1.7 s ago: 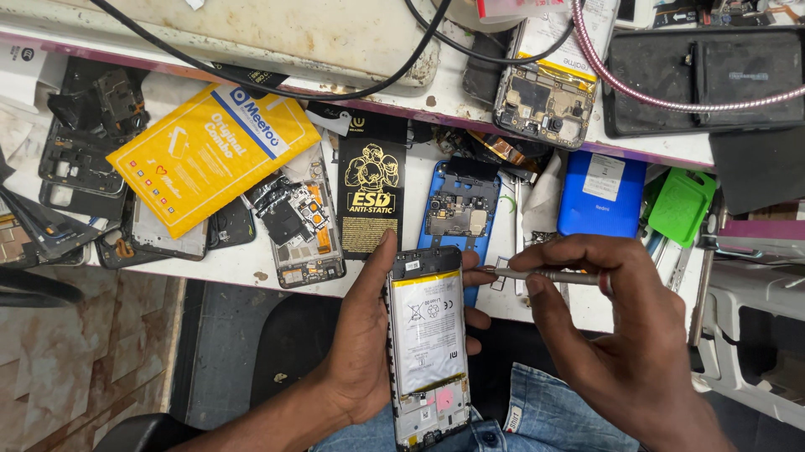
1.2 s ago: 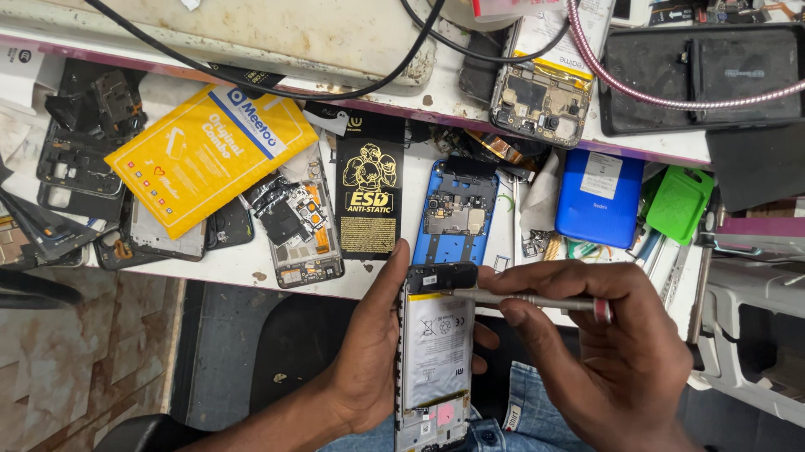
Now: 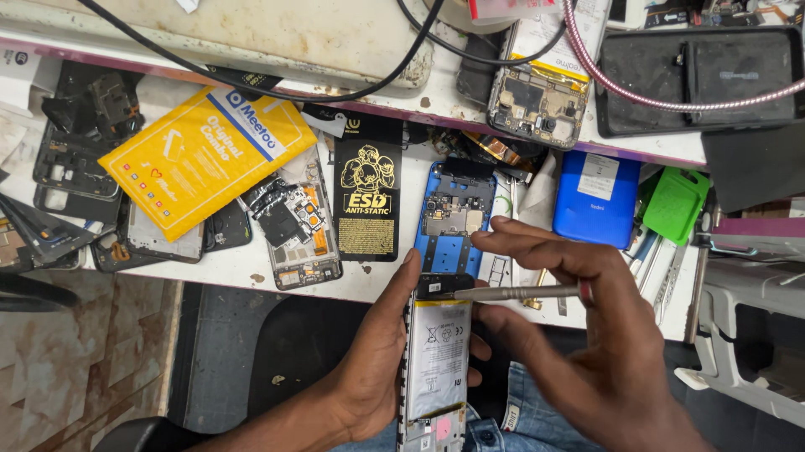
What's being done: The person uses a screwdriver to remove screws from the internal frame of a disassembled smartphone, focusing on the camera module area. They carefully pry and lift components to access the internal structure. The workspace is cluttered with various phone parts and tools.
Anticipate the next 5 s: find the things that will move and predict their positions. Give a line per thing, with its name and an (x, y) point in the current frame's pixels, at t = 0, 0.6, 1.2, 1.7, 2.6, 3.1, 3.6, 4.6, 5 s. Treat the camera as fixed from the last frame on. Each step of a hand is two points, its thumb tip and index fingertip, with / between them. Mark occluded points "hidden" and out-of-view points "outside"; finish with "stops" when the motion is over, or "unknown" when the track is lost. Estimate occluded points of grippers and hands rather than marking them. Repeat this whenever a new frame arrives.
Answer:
opened smartphone with white Mi battery: (435, 367) (434, 365) (428, 354) (423, 349) (435, 361) (433, 366) (431, 374) (431, 375) (429, 365)
silver screwdriver with red cap: (513, 293) (515, 292) (552, 276) (530, 266) (525, 298) (524, 306) (512, 301) (522, 297) (554, 287)
small black phone speaker cover: (444, 285) (444, 283) (428, 268) (423, 264) (443, 281) (447, 287) (446, 295) (450, 294) (444, 286)
left hand: (403, 251)/(490, 307) (406, 254)/(486, 304) (384, 241)/(471, 274) (375, 237)/(470, 259) (393, 251)/(487, 287) (403, 257)/(489, 303) (406, 258)/(482, 327) (407, 258)/(488, 309) (394, 249)/(482, 297)
right hand: (496, 314)/(525, 260) (522, 310)/(529, 264) (541, 282)/(569, 244) (521, 273)/(543, 240) (524, 306)/(547, 279) (512, 305)/(548, 290) (499, 326)/(528, 294) (529, 323)/(541, 278) (555, 293)/(581, 259)

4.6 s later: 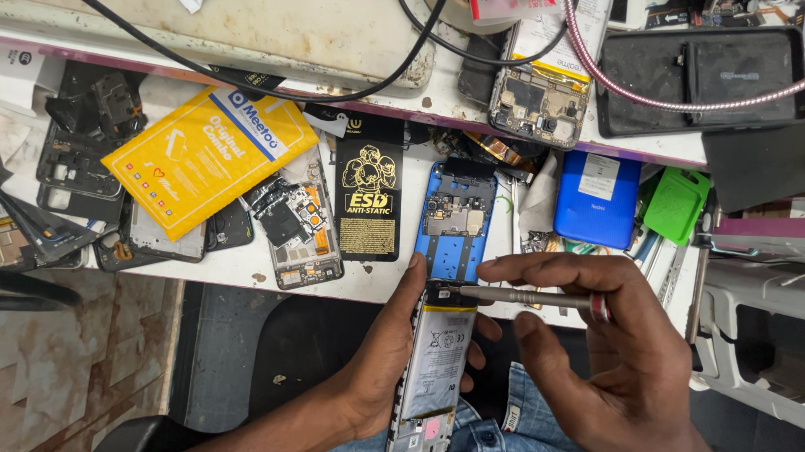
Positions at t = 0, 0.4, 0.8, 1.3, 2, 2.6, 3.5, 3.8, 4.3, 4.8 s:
opened smartphone with white Mi battery: (431, 374) (430, 365) (422, 348) (420, 346) (433, 361) (432, 365) (426, 352) (425, 353) (430, 355) (433, 361)
silver screwdriver with red cap: (522, 296) (554, 287) (533, 267) (556, 268) (605, 264) (600, 268) (568, 307) (566, 269) (572, 284) (556, 311)
small black phone speaker cover: (450, 294) (445, 286) (420, 262) (421, 260) (442, 278) (442, 282) (422, 265) (420, 266) (427, 268) (428, 268)
left hand: (408, 258)/(489, 309) (396, 249)/(483, 298) (360, 232)/(468, 248) (364, 228)/(473, 249) (391, 241)/(504, 278) (397, 244)/(503, 285) (370, 236)/(479, 264) (369, 235)/(482, 263) (375, 237)/(489, 266) (374, 236)/(489, 269)
right hand: (528, 323)/(540, 278) (555, 293)/(581, 259) (523, 277)/(545, 246) (545, 268)/(569, 239) (637, 238)/(648, 226) (618, 247)/(634, 244) (580, 300)/(618, 297) (594, 252)/(591, 249) (586, 262)/(607, 264) (567, 299)/(606, 303)

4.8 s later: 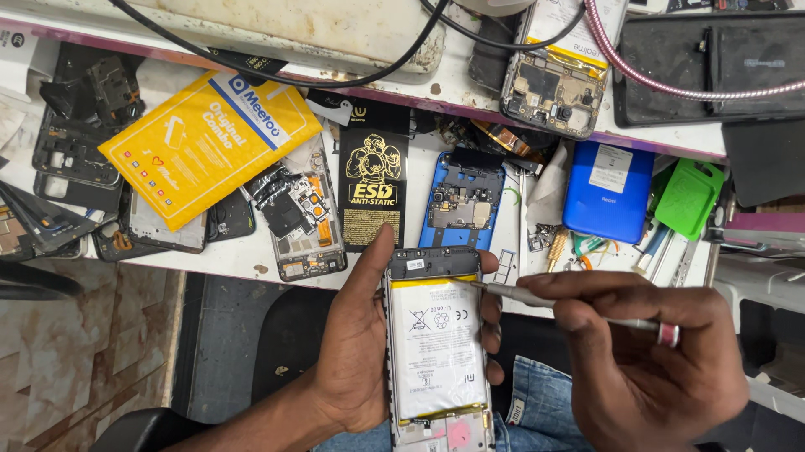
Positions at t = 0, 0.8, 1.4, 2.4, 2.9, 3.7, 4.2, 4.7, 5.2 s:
opened smartphone with white Mi battery: (438, 358) (415, 349) (423, 351) (406, 347) (426, 362) (414, 356) (417, 356) (419, 363) (404, 348)
silver screwdriver with red cap: (566, 308) (457, 335) (504, 320) (446, 335) (548, 334) (446, 340) (493, 313) (502, 328) (425, 312)
small black phone speaker cover: (433, 262) (416, 255) (420, 260) (408, 254) (428, 266) (414, 266) (413, 267) (431, 274) (398, 256)
left hand: (377, 229)/(496, 264) (370, 226)/(471, 260) (381, 232)/(451, 254) (352, 215)/(431, 246) (374, 225)/(463, 260) (358, 234)/(439, 261) (371, 238)/(442, 265) (395, 242)/(463, 277) (346, 235)/(419, 248)
right hand: (578, 296)/(619, 300) (434, 387)/(456, 387) (489, 330)/(477, 302) (417, 385)/(434, 378) (545, 326)/(564, 323) (423, 396)/(432, 386) (498, 332)/(494, 300) (492, 329)/(483, 310) (436, 333)/(422, 286)

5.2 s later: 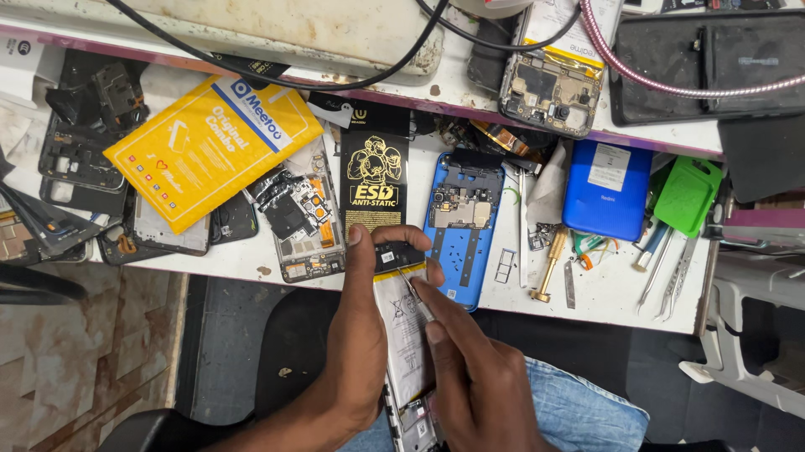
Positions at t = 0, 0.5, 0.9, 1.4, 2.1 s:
opened smartphone with white Mi battery: (405, 347) (403, 349) (416, 346) (425, 352) (404, 340)
silver screwdriver with red cap: (425, 311) (441, 290) (502, 276) (566, 233) (505, 247)
small black phone speaker cover: (398, 256) (390, 257) (420, 254) (529, 218) (458, 230)
left hand: (346, 236)/(418, 248) (336, 244)/(404, 255) (376, 231)/(439, 247) (395, 229)/(482, 242) (363, 212)/(446, 227)
right hand: (436, 332)/(422, 286) (448, 312)/(443, 269) (496, 301)/(487, 281) (523, 249)/(529, 250) (483, 254)/(490, 247)

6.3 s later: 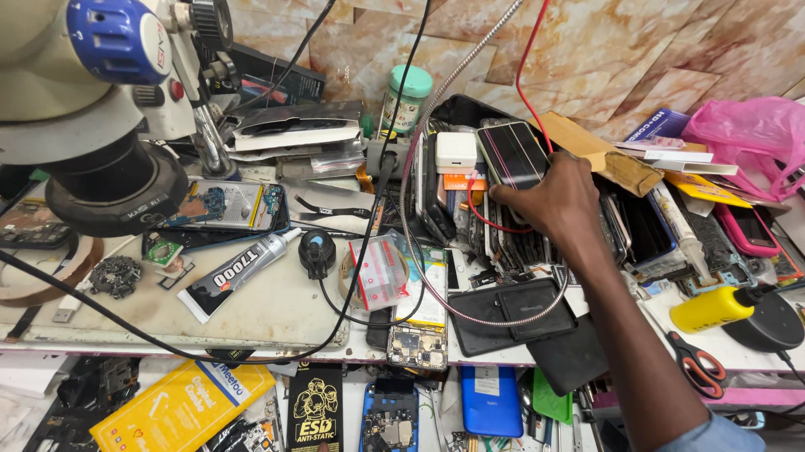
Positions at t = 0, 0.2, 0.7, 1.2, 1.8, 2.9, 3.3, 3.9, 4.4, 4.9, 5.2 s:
opened smartphone with white Mi battery: hidden hidden (405, 418) (432, 405) (444, 402) (449, 382) (454, 382) (445, 380) (443, 376) (435, 379) (437, 383)
silver screwdriver with red cap: hidden hidden (471, 394) (533, 334) (532, 343) (466, 367) (488, 372) (528, 376) (524, 372) (517, 357) (527, 344)
smartphone in pale green case: (513, 154) (522, 132) (721, 24) hidden hidden hidden hidden hidden hidden hidden hidden
right hand: (496, 196)/(550, 176) (501, 161)/(568, 137) (491, 420)/(482, 372) (553, 330)/(539, 331) (567, 334)/(548, 333) (486, 379)/(484, 356) (496, 378)/(500, 355) (519, 372)/(524, 342) (515, 365)/(521, 331) (504, 353)/(508, 332) (505, 360)/(510, 314)

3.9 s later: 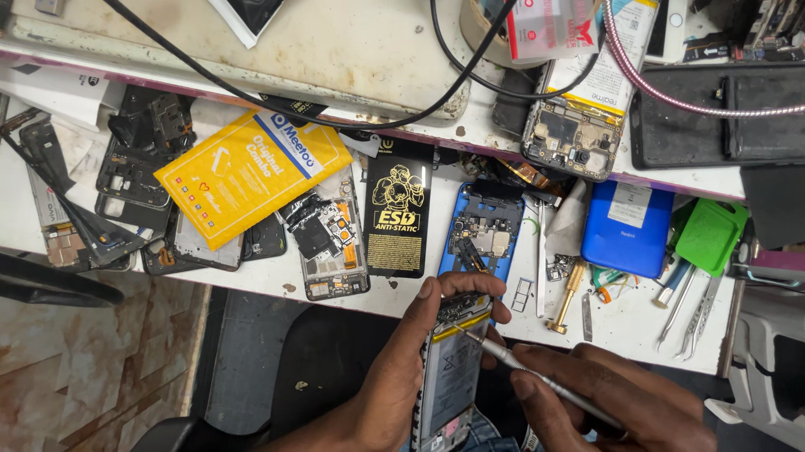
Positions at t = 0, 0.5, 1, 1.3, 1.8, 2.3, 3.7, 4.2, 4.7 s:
silver screwdriver with red cap: (535, 378) (530, 373) (523, 359) (534, 346) (537, 331) (538, 333) (556, 299) (569, 294) (606, 306)
left hand: (424, 277)/(502, 291) (421, 275)/(497, 289) (416, 277)/(486, 294) (426, 279)/(489, 302) (432, 280)/(491, 310) (434, 281)/(488, 313) (437, 282)/(481, 267) (431, 277)/(474, 269) (438, 280)/(504, 312)
right hand: (525, 373)/(530, 343) (521, 366)/(527, 333) (510, 354)/(514, 333) (511, 362)/(516, 315) (526, 335)/(532, 299) (525, 338)/(537, 319) (541, 306)/(558, 271) (553, 303)/(571, 267) (591, 289)/(611, 260)

